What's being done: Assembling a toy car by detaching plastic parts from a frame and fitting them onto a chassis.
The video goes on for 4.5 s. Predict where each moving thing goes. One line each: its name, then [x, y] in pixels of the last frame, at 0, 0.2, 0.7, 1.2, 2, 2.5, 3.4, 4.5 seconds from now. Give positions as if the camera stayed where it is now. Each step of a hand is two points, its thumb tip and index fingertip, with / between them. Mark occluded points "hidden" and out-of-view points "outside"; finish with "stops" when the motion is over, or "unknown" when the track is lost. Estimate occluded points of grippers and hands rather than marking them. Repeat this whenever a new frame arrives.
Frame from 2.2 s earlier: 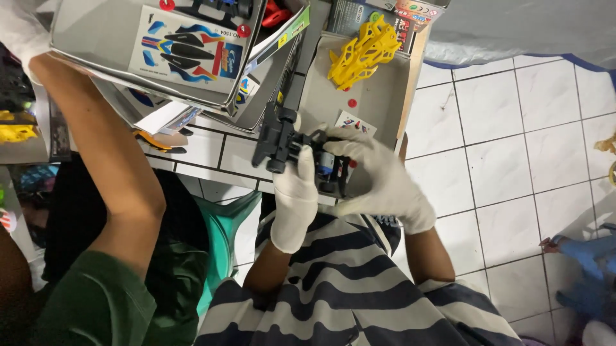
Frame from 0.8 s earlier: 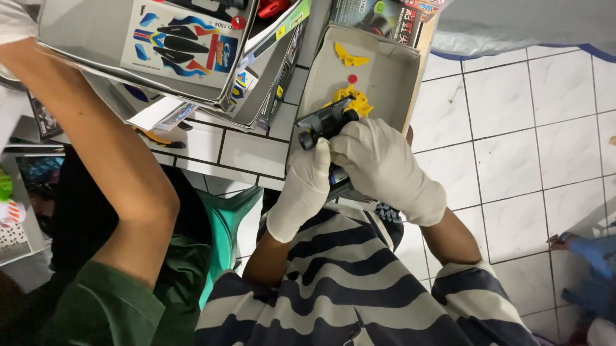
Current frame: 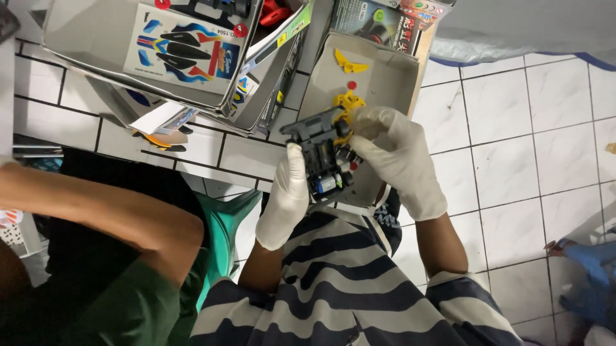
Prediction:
black toy car chassis: [319, 157] [331, 161] [329, 167] [328, 157] [343, 130] [317, 131] stops
black wheel: [294, 142] [302, 147] [300, 149] [299, 139] [290, 146] [319, 138] [388, 158] hidden
black wheel: [342, 127] [352, 130] [351, 136] [350, 120] hidden hidden hidden hidden
black wheel: [346, 179] [358, 184] [353, 197] [358, 191] hidden hidden [331, 165] [331, 165]
small silver and blue motor: [327, 183] [336, 189] [331, 197] [332, 189] hidden hidden [313, 156] [313, 156]
small green gear: [339, 180] [349, 186] [344, 196] [346, 186] hidden hidden hidden hidden
left hand: [301, 141]/[317, 138] [304, 151]/[322, 149] [313, 149]/[313, 155] [311, 133]/[311, 139] [302, 140]/[312, 124] [322, 138]/[328, 123] [400, 158]/[397, 155] [315, 177]/[316, 177]
right hand: [339, 139]/[347, 122] [344, 134]/[350, 122] [342, 143]/[345, 135] [346, 130]/[345, 112] [345, 117]/[365, 110] [332, 149]/[340, 130] [386, 151]/[400, 157] [353, 131]/[338, 121]

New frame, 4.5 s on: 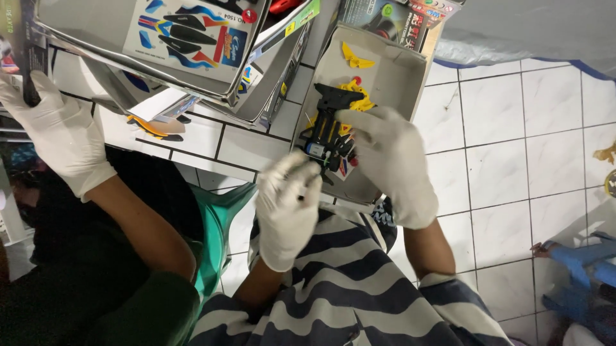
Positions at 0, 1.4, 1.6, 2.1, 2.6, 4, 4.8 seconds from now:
yellow car body shell: [350, 106] [332, 105] [341, 101] stops
black wheel: hidden hidden hidden [336, 157] [342, 168] [373, 147] [392, 152]
thin metal axle: hidden hidden [343, 123] [346, 150] hidden [390, 74] [390, 74]
left hand: [317, 172]/[320, 172] [342, 166]/[333, 159] [330, 156]/[311, 135] [347, 155]/[339, 149] [350, 163]/[353, 146] [378, 149]/[375, 140] [388, 151]/[388, 152]
right hand: [358, 127]/[344, 116] [325, 104]/[321, 98] [361, 107]/[357, 108] [349, 135]/[350, 138] [393, 101]/[388, 96] [364, 144]/[362, 143] [380, 145]/[385, 149]

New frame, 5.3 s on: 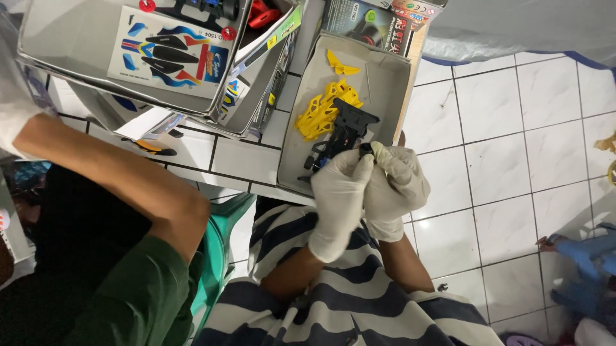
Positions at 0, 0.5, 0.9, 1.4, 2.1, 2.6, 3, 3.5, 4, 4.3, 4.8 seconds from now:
black toy car chassis: [345, 135] [345, 135] [345, 137] [340, 140] [334, 148] [307, 119] [379, 130] [324, 125] [314, 127] [316, 127] [312, 117]
black wheel: [366, 149] [302, 109] stops
black wheel: hidden hidden hidden hidden hidden [353, 102] [406, 77] [302, 108] [299, 119] [306, 114] [301, 100]
black wheel: [310, 162] hidden hidden hidden hidden hidden [418, 118] [348, 92] [332, 89] [332, 91] [323, 85]
small silver and blue motor: hidden hidden hidden hidden [334, 164] [336, 126] [408, 114] [331, 112] [322, 112] [323, 109] [317, 101]
small green gear: hidden hidden hidden hidden hidden [342, 111] [331, 111] [316, 110] stops
left hand: [375, 154]/[374, 155] [347, 148]/[339, 120] [332, 150]/[324, 129] [333, 169]/[323, 134] [322, 150]/[313, 113] [271, 139]/[272, 121] [322, 207]/[335, 155] [313, 141]/[346, 147] [297, 146]/[322, 144] [299, 140]/[318, 145] [299, 125]/[309, 130]
right hand: [362, 141]/[374, 148] [366, 127]/[373, 111] [381, 104]/[377, 101] [352, 119]/[354, 100] [326, 142]/[325, 121] [350, 130]/[346, 90] [402, 95]/[411, 64] [363, 89]/[354, 49] [320, 169]/[320, 156] [314, 169]/[319, 158] [324, 159]/[325, 152]

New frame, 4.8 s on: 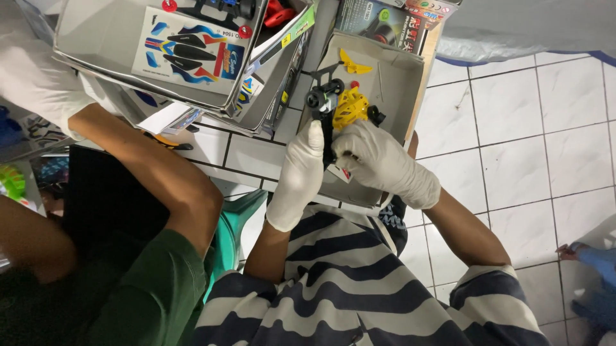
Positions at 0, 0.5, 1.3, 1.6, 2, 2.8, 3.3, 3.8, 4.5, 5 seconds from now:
black toy car chassis: [324, 117] [307, 121] [305, 133] [342, 148] [342, 155] [351, 160] [353, 154] [355, 162] [382, 164] [364, 109]
black wheel: [314, 100] [281, 116] [273, 127] [320, 133] [314, 145] [317, 143] [324, 130] [333, 145] [315, 153] [298, 154]
black wheel: [336, 86] [310, 75] [319, 90] [371, 117] [367, 127] [378, 122] [379, 128] [380, 133] hidden hidden
thin metal axle: hidden hidden hidden hidden hidden hidden hidden hidden [342, 147] [329, 150]
small silver and blue motor: [329, 102] [304, 100] [303, 116] [350, 136] [347, 146] [350, 144] [355, 133] hidden hidden hidden
small green gear: [325, 108] [292, 111] [286, 122] [333, 135] hidden hidden [337, 133] hidden hidden hidden
left hand: [312, 125]/[321, 130] [299, 154]/[305, 149] [285, 135]/[325, 138] [323, 152]/[339, 130] [340, 136]/[330, 111] [345, 132]/[333, 132] [334, 130]/[335, 122] [337, 156]/[335, 130] [322, 152]/[318, 139] [304, 149]/[301, 140]
right hand: [335, 159]/[337, 152] [350, 147]/[351, 137] [363, 135]/[359, 123] [353, 121]/[357, 102] [349, 139]/[358, 123] [383, 116]/[370, 113] [368, 118]/[356, 126] [329, 146]/[343, 125] [362, 141]/[374, 127] [347, 136]/[367, 110]

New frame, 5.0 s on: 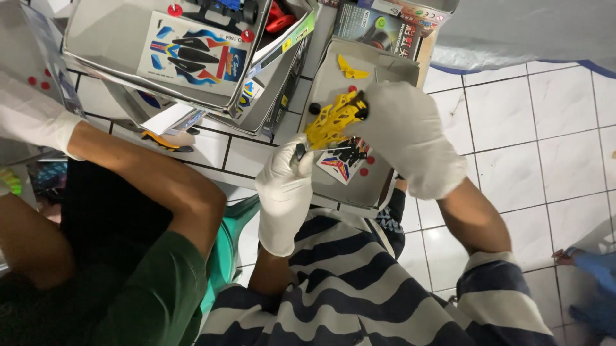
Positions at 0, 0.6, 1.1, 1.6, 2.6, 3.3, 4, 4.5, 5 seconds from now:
black toy car chassis: [364, 108] [352, 141] [349, 140] [354, 134] stops
black wheel: [299, 152] [292, 140] [309, 142] [344, 145] [385, 98] [367, 86] stops
black wheel: hidden hidden [370, 124] hidden hidden hidden hidden [326, 145] [352, 146]
left hand: [305, 148]/[302, 140] [298, 137]/[299, 125] [309, 138]/[331, 134] [368, 132]/[367, 138] [349, 121]/[355, 97] [334, 142]/[337, 138] [319, 158]/[324, 160] [335, 147]/[343, 126] [356, 144]/[363, 129]
right hand: [347, 136]/[366, 111] [341, 108]/[355, 105] [363, 132]/[366, 110] [350, 137]/[364, 125] [392, 111]/[392, 98] [348, 180]/[339, 174] [375, 184]/[351, 177] [379, 92]/[373, 65] [358, 149]/[353, 135]

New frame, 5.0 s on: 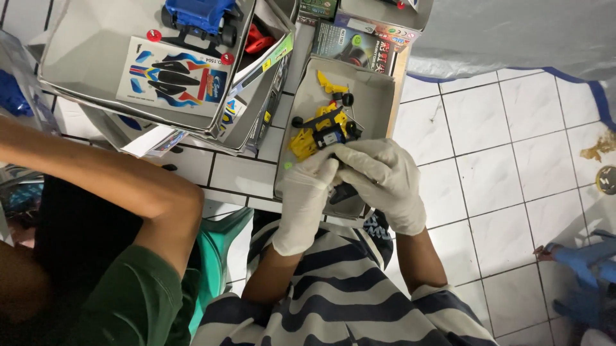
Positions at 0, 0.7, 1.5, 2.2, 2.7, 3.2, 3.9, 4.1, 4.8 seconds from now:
black toy car chassis: [330, 142] [330, 142] [330, 142] [330, 142] [325, 146] [328, 150] [328, 171] [325, 167] [306, 167]
black wheel: [334, 159] [350, 149] [366, 139] hidden hidden [355, 112] stops
small silver and blue motor: [330, 138] [330, 138] [330, 138] [330, 138] [332, 136] [337, 142] hidden hidden [349, 144]
left hand: [338, 156]/[344, 142] [356, 159]/[355, 150] [379, 147]/[376, 145] [321, 155]/[304, 144] [322, 154]/[311, 134] [317, 165]/[324, 155] [324, 173]/[327, 176] [321, 173]/[321, 177] [302, 161]/[294, 184]
right hand: [340, 162]/[334, 148] [349, 158]/[346, 158] [377, 135]/[377, 137] [365, 115]/[355, 96] [345, 142]/[347, 113] [353, 144]/[347, 127] [336, 162]/[334, 155] [334, 163]/[331, 153] [326, 196]/[324, 176]

